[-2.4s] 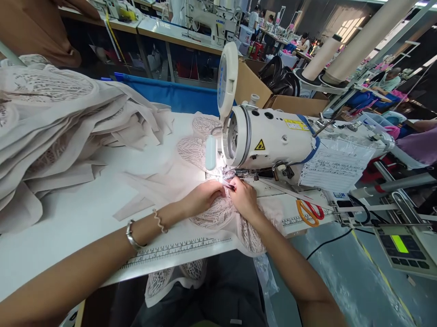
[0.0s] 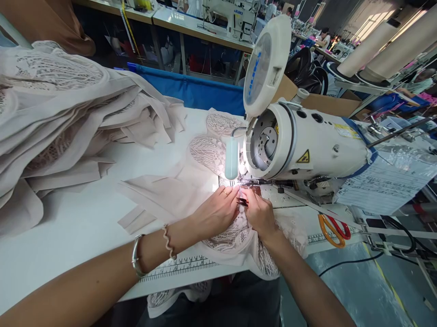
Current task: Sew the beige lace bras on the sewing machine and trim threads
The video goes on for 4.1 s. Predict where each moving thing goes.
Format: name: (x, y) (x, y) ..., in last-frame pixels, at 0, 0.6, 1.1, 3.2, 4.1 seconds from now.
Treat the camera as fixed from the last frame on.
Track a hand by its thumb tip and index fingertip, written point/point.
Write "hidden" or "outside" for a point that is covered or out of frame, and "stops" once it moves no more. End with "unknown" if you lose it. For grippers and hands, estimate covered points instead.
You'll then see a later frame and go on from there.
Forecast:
beige lace bra: (244, 235) (245, 236) (245, 236) (240, 220) (241, 208)
black thread snips: (243, 202) (242, 203) (243, 203) (251, 210) (250, 204)
left hand: (239, 206)/(237, 202) (238, 207)/(236, 201) (238, 206)/(239, 193) unknown
right hand: (244, 194)/(239, 192) (244, 196)/(239, 188) (246, 197)/(239, 188) (258, 210)/(242, 191) (258, 199)/(241, 192)

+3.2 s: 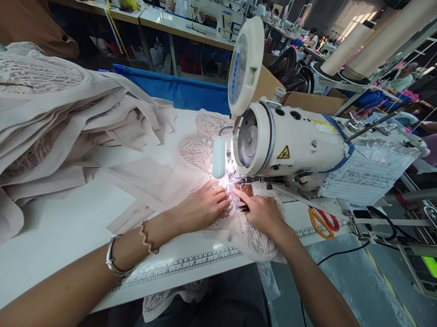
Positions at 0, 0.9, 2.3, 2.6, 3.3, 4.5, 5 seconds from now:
beige lace bra: (231, 218) (230, 206) (232, 199) (233, 196) stops
beige lace bra: (200, 145) (200, 145) (200, 145) (200, 145) (151, 135) (134, 304) outside
black thread snips: (244, 208) (243, 202) (248, 202) (246, 197) (216, 242) (202, 258) outside
right hand: (250, 208)/(234, 190) (250, 197)/(233, 191) (254, 196)/(236, 192) (249, 191)/(235, 190) (201, 236)/(200, 251) (180, 265)/(206, 266) outside

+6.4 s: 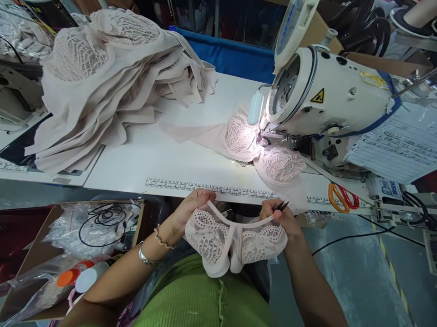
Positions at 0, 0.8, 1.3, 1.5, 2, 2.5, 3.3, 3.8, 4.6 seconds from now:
beige lace bra: (234, 242) (258, 247) (252, 229) (248, 248) (244, 221) (243, 220) (247, 235) stops
black thread snips: (281, 207) (278, 250) (264, 241) (289, 257) (300, 240) (300, 230) (276, 236) (280, 229) (277, 226)
left hand: (210, 192)/(196, 208) (257, 244)/(259, 232) (245, 224)/(248, 228) (235, 211)/(233, 214) (217, 200)/(218, 202) (216, 199)/(216, 200) (244, 220)/(240, 229) (251, 223)/(241, 231) (256, 221)/(255, 226)
right hand: (276, 211)/(276, 221) (262, 239)/(267, 254) (271, 226)/(257, 229) (271, 253)/(275, 264) (281, 225)/(286, 235) (283, 220)/(283, 229) (256, 233)/(260, 231) (263, 222)/(270, 230) (276, 221)/(265, 230)

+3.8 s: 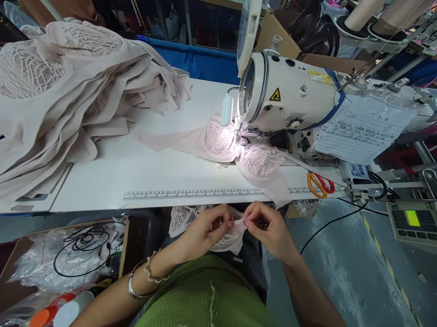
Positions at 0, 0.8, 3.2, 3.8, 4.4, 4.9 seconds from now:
beige lace bra: (229, 234) (228, 232) (201, 230) (203, 218) stops
black thread snips: (262, 223) (259, 220) hidden hidden hidden (259, 152)
left hand: (233, 221)/(225, 230) (239, 218)/(239, 223) unknown
right hand: (245, 219)/(252, 225) (256, 216)/(250, 226) (231, 221)/(229, 222) (282, 170)/(270, 157) unknown

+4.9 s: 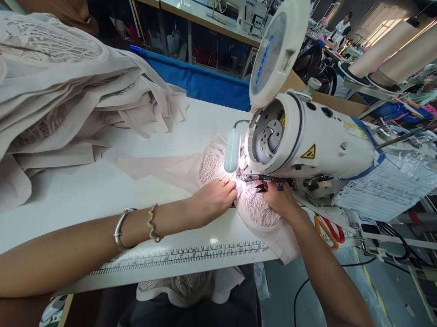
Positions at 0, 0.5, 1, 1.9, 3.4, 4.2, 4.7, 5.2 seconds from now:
beige lace bra: (239, 188) (239, 191) (236, 187) (237, 193) (227, 187) (223, 185) (224, 183) (223, 179)
black thread snips: (262, 188) (254, 197) (251, 199) (257, 193) (252, 203) stops
left hand: (223, 195)/(226, 202) (222, 191)/(230, 192) (221, 178)/(226, 187) (225, 200)/(237, 188) (231, 192)/(235, 197) (227, 183)/(227, 191) (227, 182)/(231, 189) (230, 185)/(233, 189)
right hand: (262, 184)/(259, 181) (261, 194)/(240, 183) (259, 197)/(240, 184) (254, 190)/(245, 185) (258, 192)/(239, 191) (249, 192)/(237, 190) stops

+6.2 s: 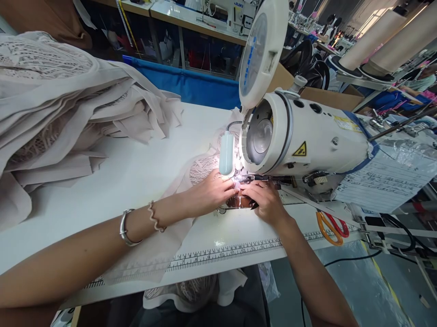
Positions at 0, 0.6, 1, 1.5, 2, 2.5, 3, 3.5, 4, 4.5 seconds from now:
beige lace bra: (220, 175) (211, 163) (208, 160) (205, 158) (207, 161) (195, 228) outside outside outside outside
black thread snips: (254, 206) (254, 204) hidden hidden hidden (213, 225) outside outside (274, 317) (279, 300)
left hand: (227, 190)/(237, 194) (227, 181)/(229, 187) (223, 173)/(231, 180) (224, 175)/(223, 180) (206, 156)/(215, 148) (189, 240)/(194, 239) outside outside outside outside
right hand: (253, 192)/(241, 195) (260, 195)/(243, 195) (253, 188)/(251, 185) unknown

